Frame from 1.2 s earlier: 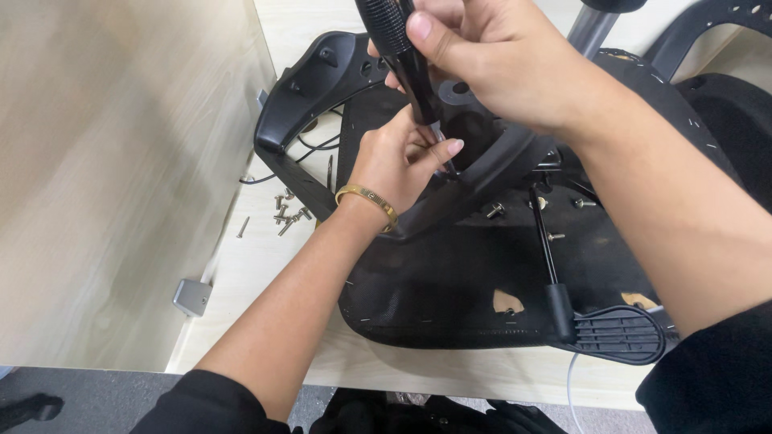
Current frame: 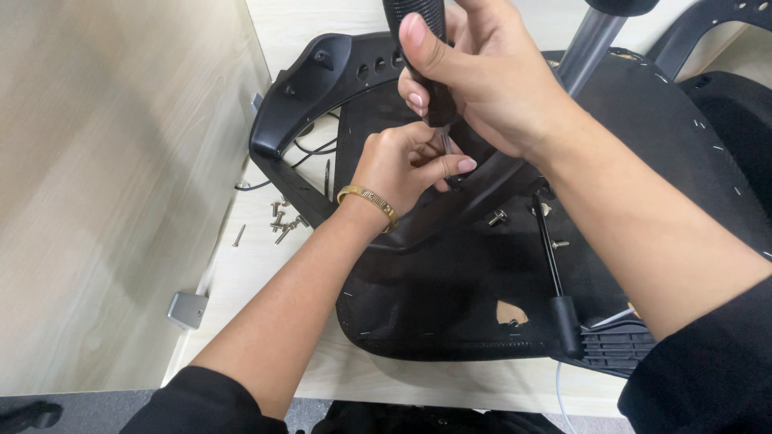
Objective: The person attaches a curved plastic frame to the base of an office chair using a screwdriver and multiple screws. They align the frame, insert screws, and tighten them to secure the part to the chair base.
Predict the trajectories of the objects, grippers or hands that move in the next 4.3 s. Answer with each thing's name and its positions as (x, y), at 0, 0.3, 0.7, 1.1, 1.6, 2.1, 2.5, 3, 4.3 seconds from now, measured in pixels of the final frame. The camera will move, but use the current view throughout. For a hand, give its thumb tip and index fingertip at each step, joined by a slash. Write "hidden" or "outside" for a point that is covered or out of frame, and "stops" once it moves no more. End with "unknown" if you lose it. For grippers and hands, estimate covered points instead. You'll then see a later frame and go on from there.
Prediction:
black curved plastic armrest frame: (344, 135) (344, 135) (344, 135) (344, 135) (414, 132) (477, 108) (481, 104) (450, 120) (182, 138)
black-handled screwdriver: (437, 102) (423, 100) (469, 46) (528, 74) (575, 84) (650, 104) (626, 132) (607, 162) (377, 166)
left hand: (471, 163)/(456, 159) (471, 167)/(444, 167) (382, 175)/(374, 162) (355, 180)/(350, 199) (443, 188)/(423, 196) (506, 202)/(490, 160) (481, 203)/(463, 152) (437, 242)/(429, 184) (271, 250)/(216, 232)
right hand: (425, 36)/outside outside/(382, 38) (395, 59)/(418, 11) (410, 82)/(442, 48) (542, 87)/(566, 67) (587, 104)/(621, 110) (557, 74)/(559, 138) (521, 56)/(545, 131) (324, 44)/(340, 57)

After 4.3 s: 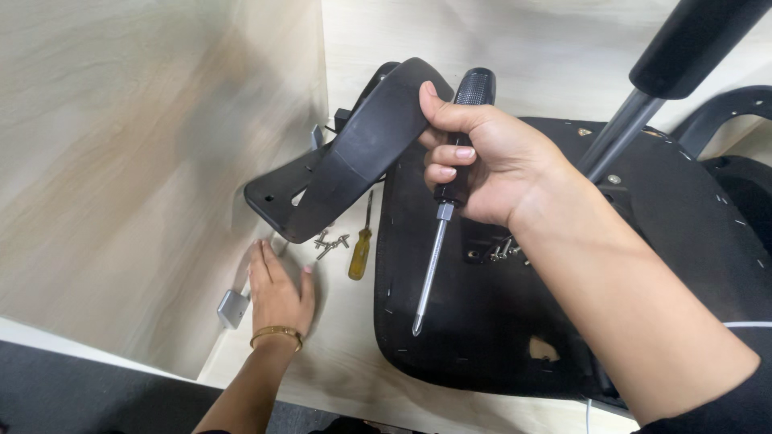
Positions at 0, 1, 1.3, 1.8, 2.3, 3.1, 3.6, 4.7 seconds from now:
black curved plastic armrest frame: (344, 157) (365, 152) (357, 155) (374, 159) (380, 178) (343, 156) (295, 143) (294, 179)
black-handled screwdriver: (449, 199) (498, 217) (491, 218) (503, 226) (505, 241) (471, 308) (393, 320) (451, 283)
small yellow-handled screwdriver: (362, 245) (364, 269) hidden hidden hidden hidden hidden hidden
left hand: (308, 265)/(260, 241) (357, 248)/(354, 247) (368, 267)/(368, 239) (366, 275)/(374, 244) (267, 216)/(291, 211) (261, 74)/(247, 76) (271, 24)/outside (282, 118)/(285, 94)
right hand: (423, 94)/(433, 105) (484, 101)/(497, 130) (479, 105)/(491, 135) (488, 116)/(500, 147) (486, 135)/(494, 165) (442, 232)/(454, 244) (362, 261)/(358, 262) (445, 214)/(446, 220)

